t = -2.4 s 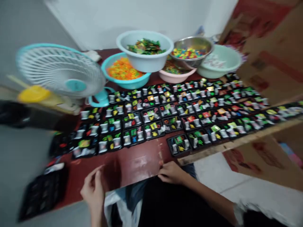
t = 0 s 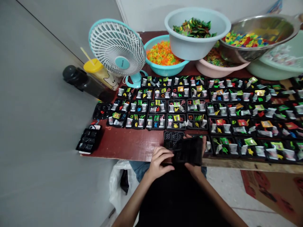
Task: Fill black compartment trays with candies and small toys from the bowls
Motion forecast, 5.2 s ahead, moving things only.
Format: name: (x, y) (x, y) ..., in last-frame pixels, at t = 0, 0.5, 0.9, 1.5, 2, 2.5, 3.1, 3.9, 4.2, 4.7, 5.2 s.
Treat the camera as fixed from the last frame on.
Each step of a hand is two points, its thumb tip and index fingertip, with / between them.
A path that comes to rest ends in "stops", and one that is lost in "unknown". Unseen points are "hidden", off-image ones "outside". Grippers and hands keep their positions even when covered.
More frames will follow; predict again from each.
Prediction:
stack of black plastic trays: (188, 151) (172, 151) (177, 149) (173, 151) (171, 153) (174, 150) (169, 154) (163, 152) (162, 151) (162, 151) (168, 150)
black compartment tray: hidden (159, 151) (149, 145) (151, 141) stops
black compartment tray: hidden hidden hidden hidden hidden (125, 144) (131, 141) stops
left hand: (175, 167)/(175, 156) (153, 160)/(153, 160) (143, 157)/(144, 153) (165, 170)/(163, 159) (166, 169)/(167, 166) (124, 156)/(126, 155) (128, 153)/(131, 147) (157, 171)/(159, 171) (158, 168)/(160, 170) (157, 165)/(156, 171) (127, 162)/(131, 170)
right hand: (183, 165)/(197, 139) (170, 163)/(182, 137) (175, 157)/(186, 137) (169, 162)/(187, 138) (167, 171)/(180, 138) (169, 161)/(182, 138) (164, 166)/(177, 139) (159, 175)/(170, 138) (159, 172)/(167, 138) (157, 171)/(167, 139) (165, 166)/(172, 140)

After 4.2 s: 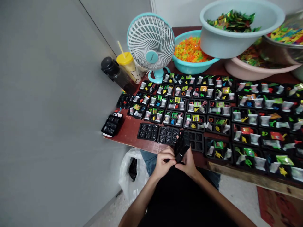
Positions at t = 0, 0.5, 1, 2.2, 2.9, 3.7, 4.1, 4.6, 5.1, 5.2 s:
stack of black plastic trays: (182, 146) (182, 147) (187, 147) (185, 145) (174, 141) (111, 122) (109, 125) stops
black compartment tray: hidden hidden (165, 146) (130, 128) (133, 128) stops
left hand: (176, 162)/(176, 164) (175, 159)/(172, 165) (147, 150)/(148, 158) (128, 138)/(126, 133) (159, 151)/(161, 141) (116, 127)/(110, 123) (127, 117)/(125, 116) (129, 118)/(128, 118) (125, 124)/(125, 123) (127, 125)/(126, 124)
right hand: (176, 166)/(186, 135) (174, 165)/(186, 136) (182, 162)/(190, 138) (180, 158)/(188, 138) (176, 158)/(178, 140) (231, 162)/(235, 159) (233, 162)/(235, 159) stops

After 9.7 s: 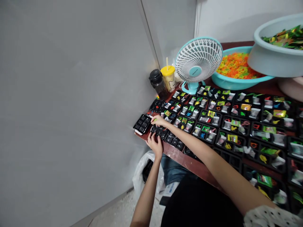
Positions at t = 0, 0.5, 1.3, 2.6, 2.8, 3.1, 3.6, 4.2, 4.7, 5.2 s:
small lime plastic toy: hidden hidden (170, 126) (171, 133) stops
small green plastic ring: hidden hidden hidden hidden (193, 137) (190, 142) stops
small green plastic toy: hidden hidden hidden hidden hidden (209, 140) (215, 151) stops
right hand: (151, 124)/(151, 123) (151, 123)/(152, 123) (166, 131)/(169, 131) (181, 131)/(179, 132) (190, 140)/(188, 141) (207, 143)/(201, 142) (220, 145)/(219, 143) (249, 70)/(251, 65) outside outside

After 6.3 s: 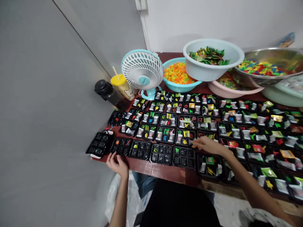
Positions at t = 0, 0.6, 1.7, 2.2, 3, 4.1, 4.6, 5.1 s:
right hand: (193, 142)/(195, 147) (178, 149)/(175, 150) unknown

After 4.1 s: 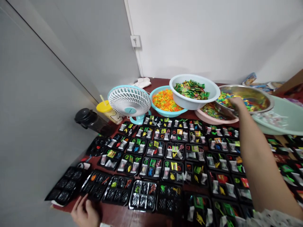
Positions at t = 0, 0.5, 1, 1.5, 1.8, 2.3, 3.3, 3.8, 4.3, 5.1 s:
small yellow plastic figure: hidden hidden hidden (178, 203) (169, 210) stops
small green plastic figure: hidden hidden hidden hidden hidden (137, 205) (132, 206) (134, 214) hidden hidden
small blue plastic figure: hidden hidden hidden hidden hidden hidden hidden (141, 195) (117, 190) (92, 194)
left hand: (90, 200)/(90, 193) (87, 202)/(89, 195) (85, 205)/(87, 198) (87, 205)/(88, 197) (87, 205)/(89, 197) (86, 206)/(89, 198) (90, 203)/(91, 198) (96, 200)/(97, 200) (95, 201)/(94, 199) (95, 201)/(94, 198)

